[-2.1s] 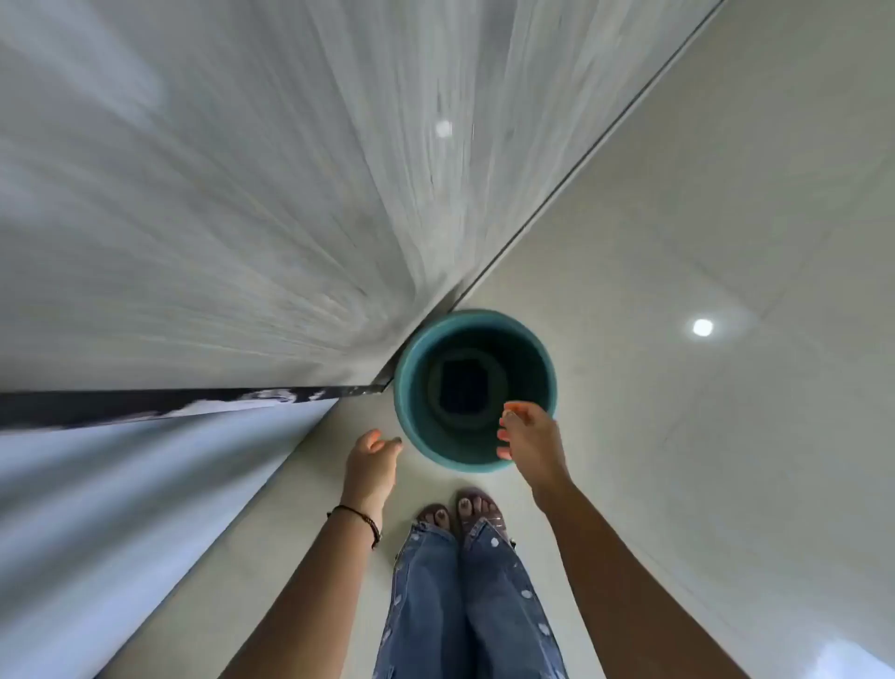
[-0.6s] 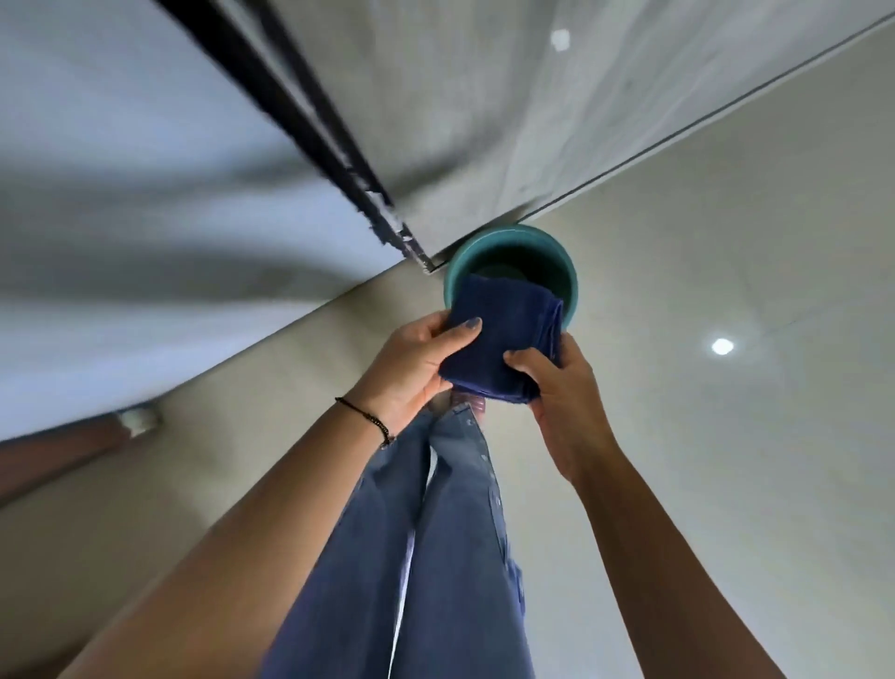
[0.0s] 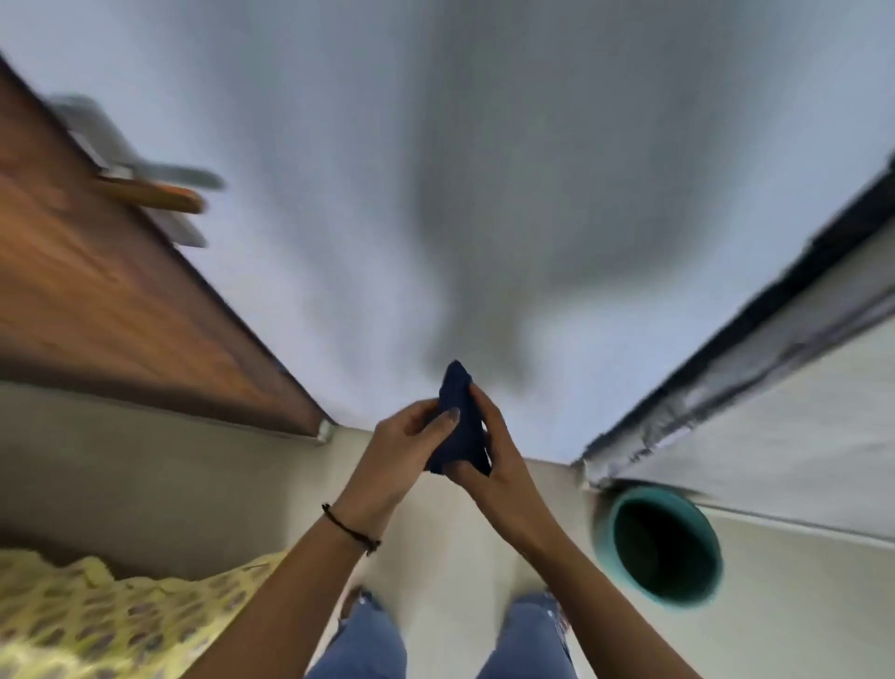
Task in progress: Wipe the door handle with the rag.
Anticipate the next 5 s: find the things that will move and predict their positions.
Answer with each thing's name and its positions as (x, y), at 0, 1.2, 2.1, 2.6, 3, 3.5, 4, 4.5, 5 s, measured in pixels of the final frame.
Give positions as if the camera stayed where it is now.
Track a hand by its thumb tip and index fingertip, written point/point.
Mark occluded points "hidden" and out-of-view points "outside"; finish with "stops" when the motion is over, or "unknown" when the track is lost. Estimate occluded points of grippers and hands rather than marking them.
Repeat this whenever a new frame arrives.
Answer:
dark blue rag: (457, 420) (99, 175) (134, 192) (123, 189) (200, 205) (111, 210) (97, 206) (97, 197) (170, 223)
left hand: (457, 415)/(465, 407) (45, 153)/outside (30, 161)/outside (40, 167)/outside (53, 173)/outside (50, 172)/outside (55, 174)/outside (46, 175)/outside (54, 177)/outside
right hand: (449, 466)/(464, 385) (120, 221)/(107, 166) (155, 225)/(137, 171) (147, 218)/(126, 168) (195, 223)/(200, 176) (95, 202)/(139, 193) (67, 193)/(134, 189) (96, 195)/(90, 169) (131, 200)/(181, 197)

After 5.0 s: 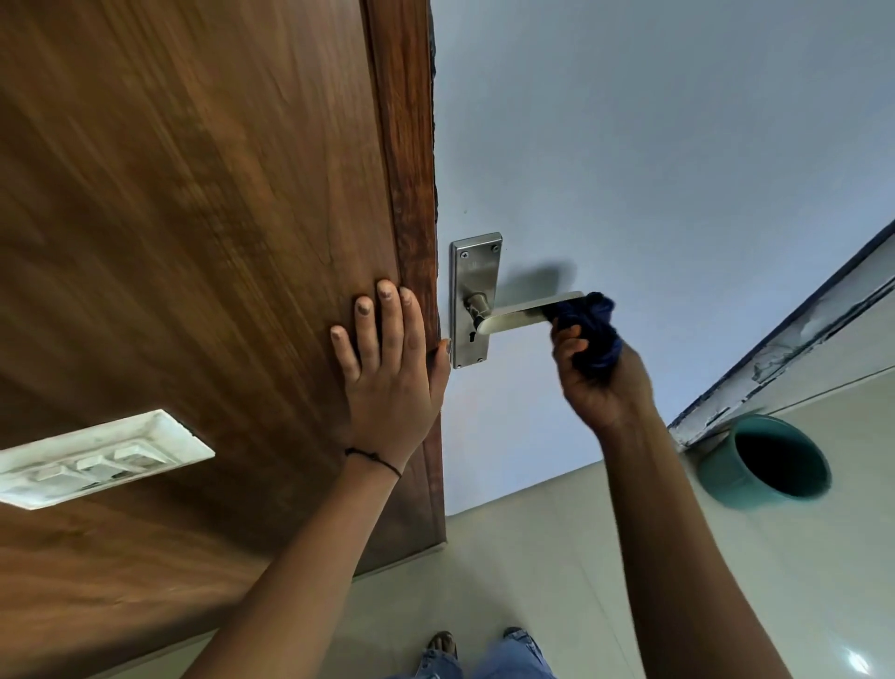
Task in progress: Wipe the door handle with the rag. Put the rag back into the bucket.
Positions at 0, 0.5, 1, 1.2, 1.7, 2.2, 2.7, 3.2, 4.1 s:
dark blue rag: (590, 333) (525, 353) (569, 317) (500, 330) (487, 317) (559, 312) (509, 368) (817, 422) outside
left hand: (442, 337)/(400, 289) (444, 337)/(410, 283) (439, 302)/(429, 244) (438, 301)/(429, 246) (440, 300)/(431, 246) (437, 301)/(427, 244) (460, 310)/(447, 246) (825, 416)/(815, 398) outside/(883, 413)
right hand: (576, 322)/(556, 309) (525, 346)/(550, 331) (568, 340)/(608, 289) (510, 371)/(501, 302) (493, 346)/(471, 311) (571, 337)/(572, 277) (519, 371)/(519, 335) (864, 447)/(884, 392) outside

